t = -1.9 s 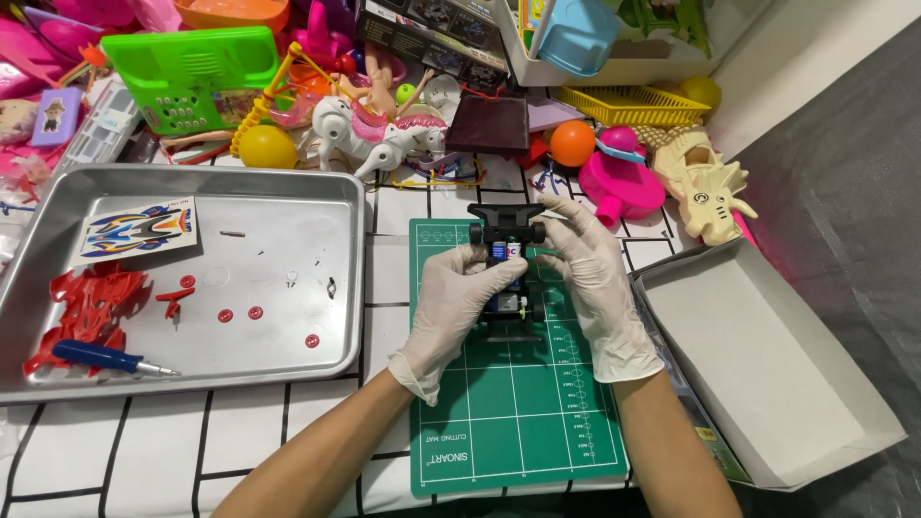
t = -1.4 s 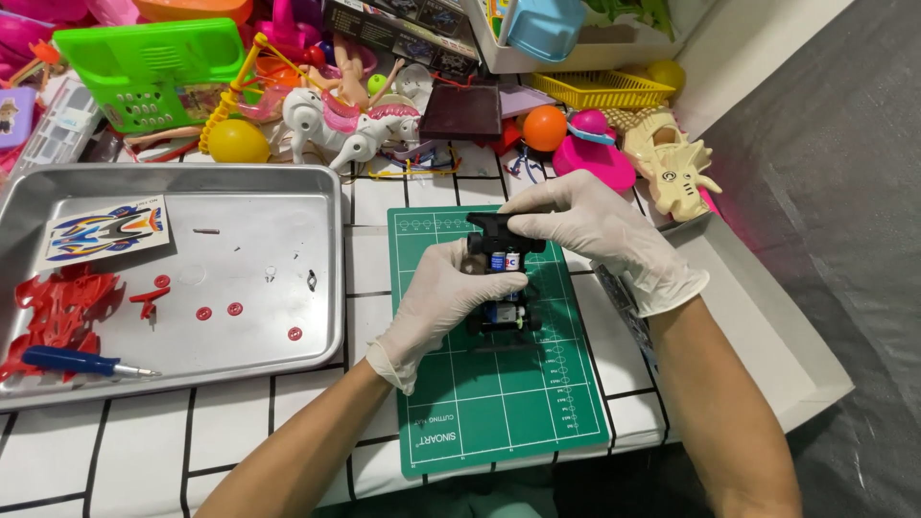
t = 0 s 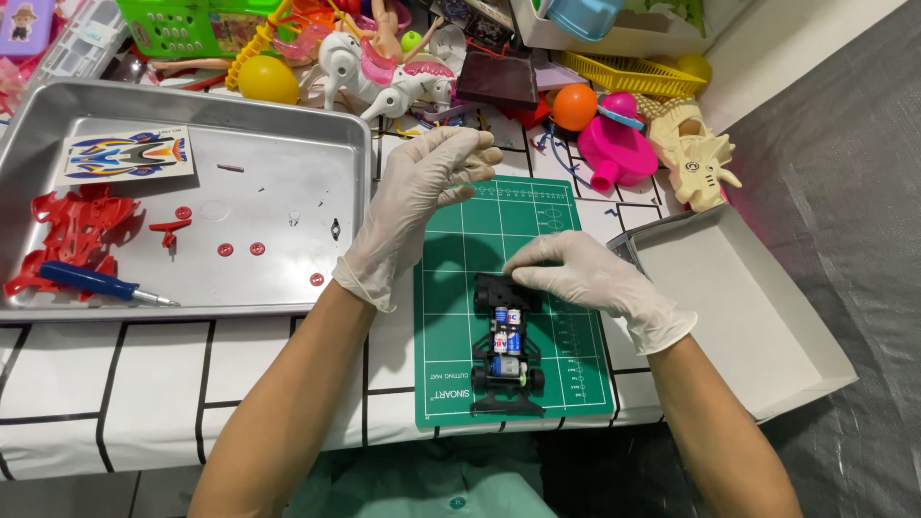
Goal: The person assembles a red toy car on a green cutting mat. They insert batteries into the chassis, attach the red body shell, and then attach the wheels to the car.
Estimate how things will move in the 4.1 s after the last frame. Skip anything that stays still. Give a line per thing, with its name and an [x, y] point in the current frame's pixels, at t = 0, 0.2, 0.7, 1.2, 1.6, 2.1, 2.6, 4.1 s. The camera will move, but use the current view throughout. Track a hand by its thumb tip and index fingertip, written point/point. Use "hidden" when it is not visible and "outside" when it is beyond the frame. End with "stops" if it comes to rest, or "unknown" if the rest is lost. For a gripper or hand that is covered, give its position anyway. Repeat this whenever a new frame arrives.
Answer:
black toy car chassis: [508, 345] [506, 287] [514, 177] [520, 188] [525, 236] [520, 348] [514, 334] [520, 276]
blue and white AA battery: [514, 331] [513, 275] [518, 167] [524, 174] [534, 228] [530, 340] [519, 319] [533, 273]
blue and white AA battery: [501, 331] [500, 275] [506, 167] [514, 175] [523, 226] [516, 340] [507, 319] [519, 271]
small black battery clip: [507, 328] hidden hidden hidden hidden [522, 341] [513, 317] hidden
left hand: [477, 133]/[488, 136] [462, 121]/[473, 122] [456, 120]/[458, 123] [457, 119]/[461, 125] [460, 119]/[463, 126] [463, 130]/[468, 132] [462, 130]/[466, 131] [454, 126]/[457, 125]
right hand: [518, 277]/[504, 268] [534, 201]/[527, 181] [522, 135]/[510, 121] [509, 137]/[495, 127] [534, 178]/[523, 160] [526, 286]/[502, 277] [516, 262]/[495, 254] [543, 233]/[524, 220]

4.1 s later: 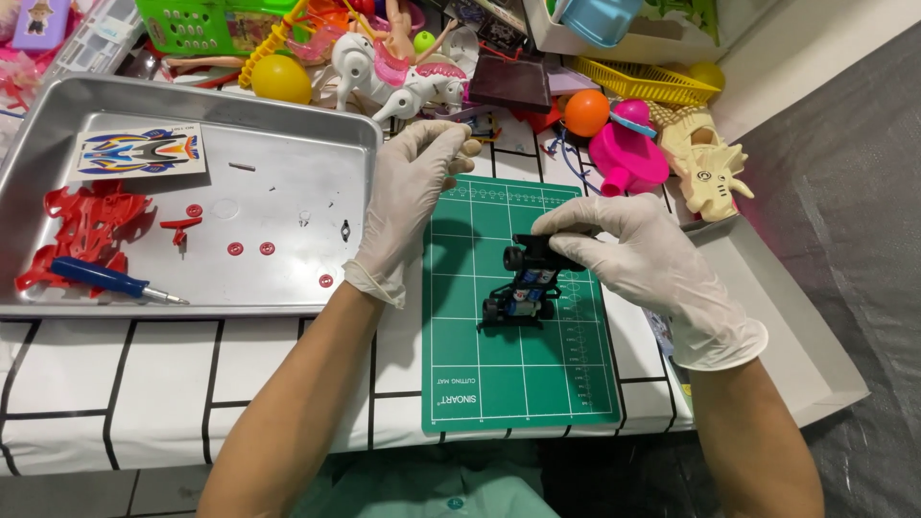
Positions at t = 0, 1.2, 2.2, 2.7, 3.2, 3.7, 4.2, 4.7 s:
black toy car chassis: [530, 282] [512, 275] [511, 197] [515, 205] [528, 216] [533, 219] [504, 194] [507, 194]
blue and white AA battery: [543, 279] [519, 265] [518, 190] [525, 197] [539, 208] [541, 219] [511, 192] [514, 186]
blue and white AA battery: [528, 278] [506, 264] [506, 184] [511, 193] [526, 204] [528, 210] [495, 185] [500, 185]
small black battery clip: hidden hidden hidden hidden hidden [536, 218] [509, 191] [510, 196]
left hand: [467, 130]/[470, 130] [469, 128]/[469, 129] [514, 182]/[487, 161] [531, 213]/[517, 204] [540, 224]/[532, 211] [537, 225]/[538, 216] [512, 199]/[506, 191] [528, 200]/[517, 183]
right hand: [554, 240]/[535, 226] [528, 221]/[513, 200] [528, 153]/[518, 139] [534, 158]/[520, 139] [537, 177]/[531, 149] [546, 188]/[537, 153] [564, 172]/[536, 155] [513, 204]/[524, 179]

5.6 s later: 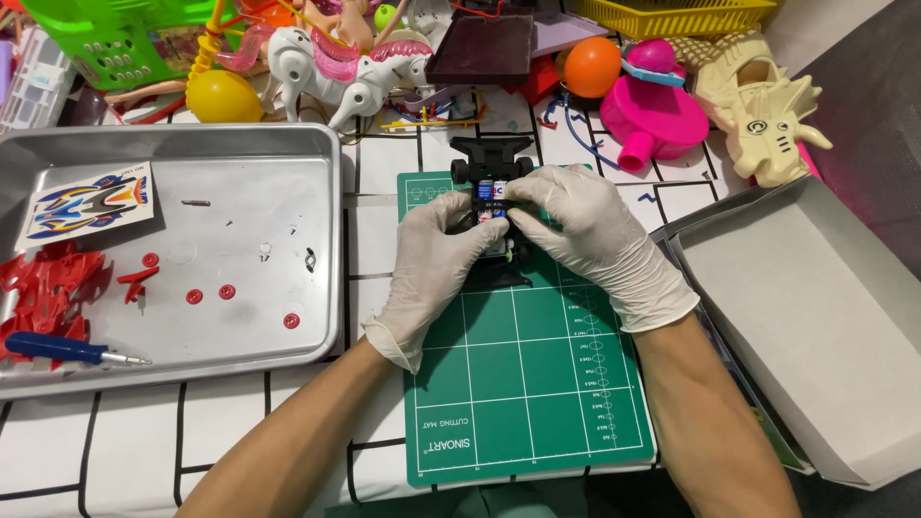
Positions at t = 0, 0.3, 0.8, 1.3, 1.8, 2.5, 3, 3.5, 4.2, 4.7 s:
left hand: [526, 224]/[509, 205] [528, 226]/[514, 211] [516, 225]/[508, 216] [500, 234]/[502, 232] [490, 239]/[493, 241] [496, 236]/[495, 242] [492, 223]/[493, 239] [488, 227]/[487, 242] [475, 220]/[484, 239] [474, 225]/[482, 240]
right hand: [510, 204]/[508, 194] [507, 202]/[509, 194] [518, 212]/[516, 200] [519, 212]/[523, 202] [529, 217]/[537, 200] [527, 218]/[525, 203] [487, 208]/[488, 200] [487, 219]/[487, 198] [481, 216]/[489, 192] [469, 223]/[473, 198]

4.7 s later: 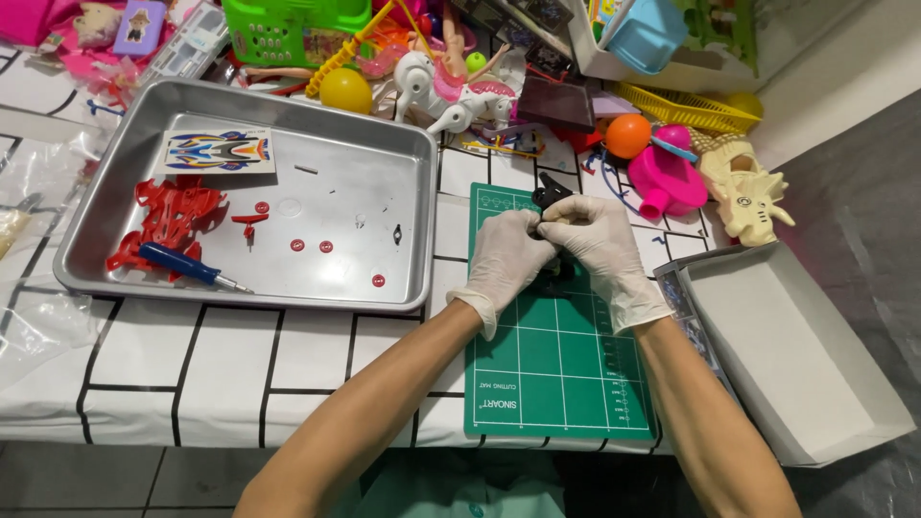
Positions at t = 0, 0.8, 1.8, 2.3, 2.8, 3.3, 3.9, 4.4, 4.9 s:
blue and white AA battery: hidden hidden [568, 229] hidden hidden hidden hidden [562, 217] [547, 216]
blue and white AA battery: hidden hidden [560, 225] hidden hidden hidden [557, 228] [552, 214] [539, 209]
small black battery clip: hidden hidden [572, 228] hidden hidden hidden hidden [610, 216] [580, 244]
left hand: [544, 230]/[543, 245] [555, 229]/[542, 250] [574, 246]/[560, 239] [578, 259]/[571, 248] [569, 248]/[554, 259] [571, 242]/[555, 258] [579, 258]/[569, 238] [578, 238]/[564, 217] [556, 221]/[543, 206]
right hand: [533, 230]/[539, 212] [542, 230]/[544, 220] [579, 227]/[577, 203] [554, 237]/[558, 217] [545, 234]/[551, 227] [550, 235]/[550, 226] [563, 226]/[562, 216] [602, 217]/[595, 203] [587, 245]/[571, 237]

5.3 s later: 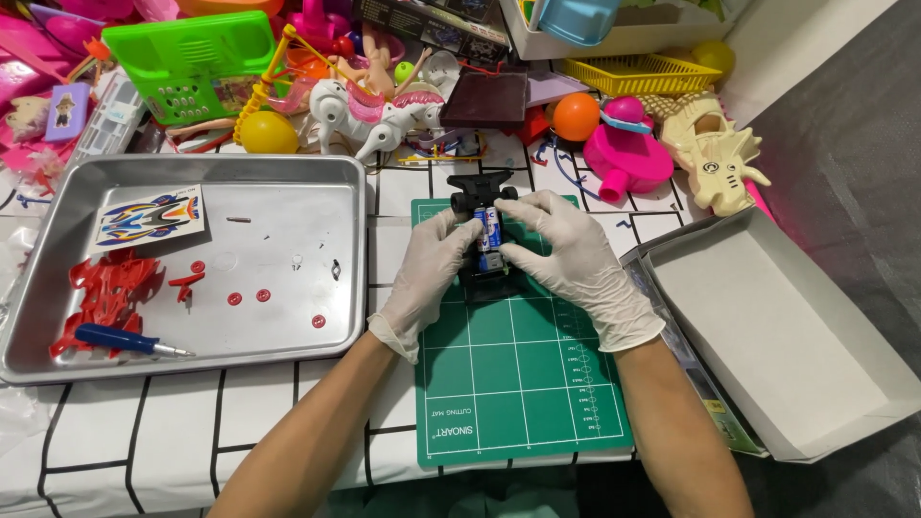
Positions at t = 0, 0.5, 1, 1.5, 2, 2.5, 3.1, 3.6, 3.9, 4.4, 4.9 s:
black toy car chassis: [488, 235] [495, 247] [495, 245] [500, 249] [485, 245] [466, 238] [476, 231] [484, 250] [493, 253] [516, 276] [523, 322]
blue and white AA battery: [494, 227] [502, 242] [545, 230] [547, 239] [550, 248] [444, 224] [340, 200] stops
blue and white AA battery: [481, 226] [490, 239] [492, 235] [499, 234] [517, 215] [313, 198] [325, 204] stops
small black battery clip: [526, 253] [534, 260] [542, 266] [542, 266] [542, 266] [542, 266] [542, 266] [542, 266] [540, 259] [550, 255] [550, 250]
left hand: [485, 219]/[488, 209] [493, 231]/[494, 224] [489, 228]/[493, 221] [499, 253]/[503, 230] [500, 250]/[503, 224] [493, 236]/[497, 218] [505, 229]/[503, 208] [495, 250]/[502, 224] [488, 256]/[485, 211] [489, 270]/[482, 228] [472, 240]/[454, 216]
right hand: [501, 246]/[497, 205] [498, 246]/[508, 225] [546, 216]/[527, 198] [488, 252]/[498, 245] [513, 231]/[509, 223] [326, 201]/[303, 200] [321, 181]/[291, 177] [549, 187]/[535, 165] [540, 274]/[527, 243] [564, 274]/[552, 246] [546, 260]/[531, 234]

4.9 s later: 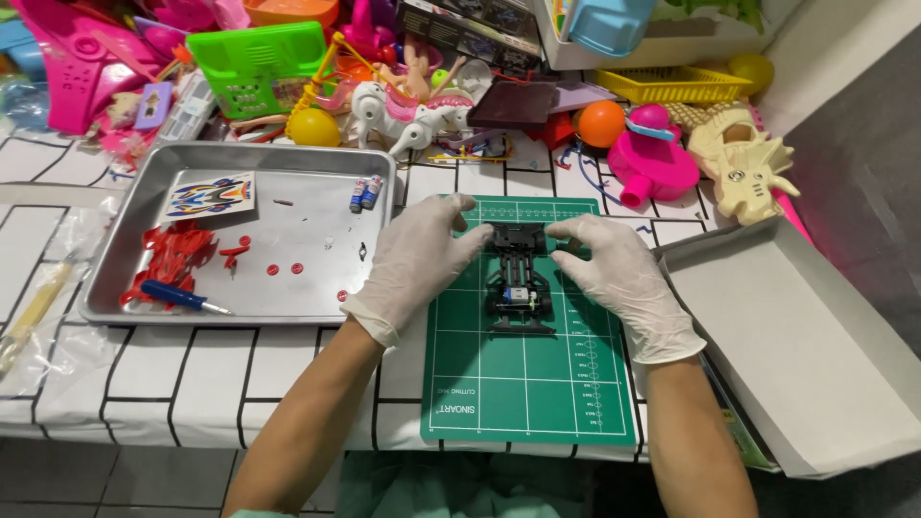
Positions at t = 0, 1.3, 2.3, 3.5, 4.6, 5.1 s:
red car body shell: [171, 263] [152, 192] [562, 277] [591, 281] [565, 286] [558, 282]
left hand: [485, 227]/[471, 205] [166, 225]/[115, 154] [571, 268]/[590, 271] [489, 317]/[496, 296] stops
right hand: [558, 255]/[545, 228] [553, 255]/[546, 236] [560, 240]/[558, 192] [575, 255]/[556, 224] [550, 307]/[550, 291] [544, 303]/[540, 288]

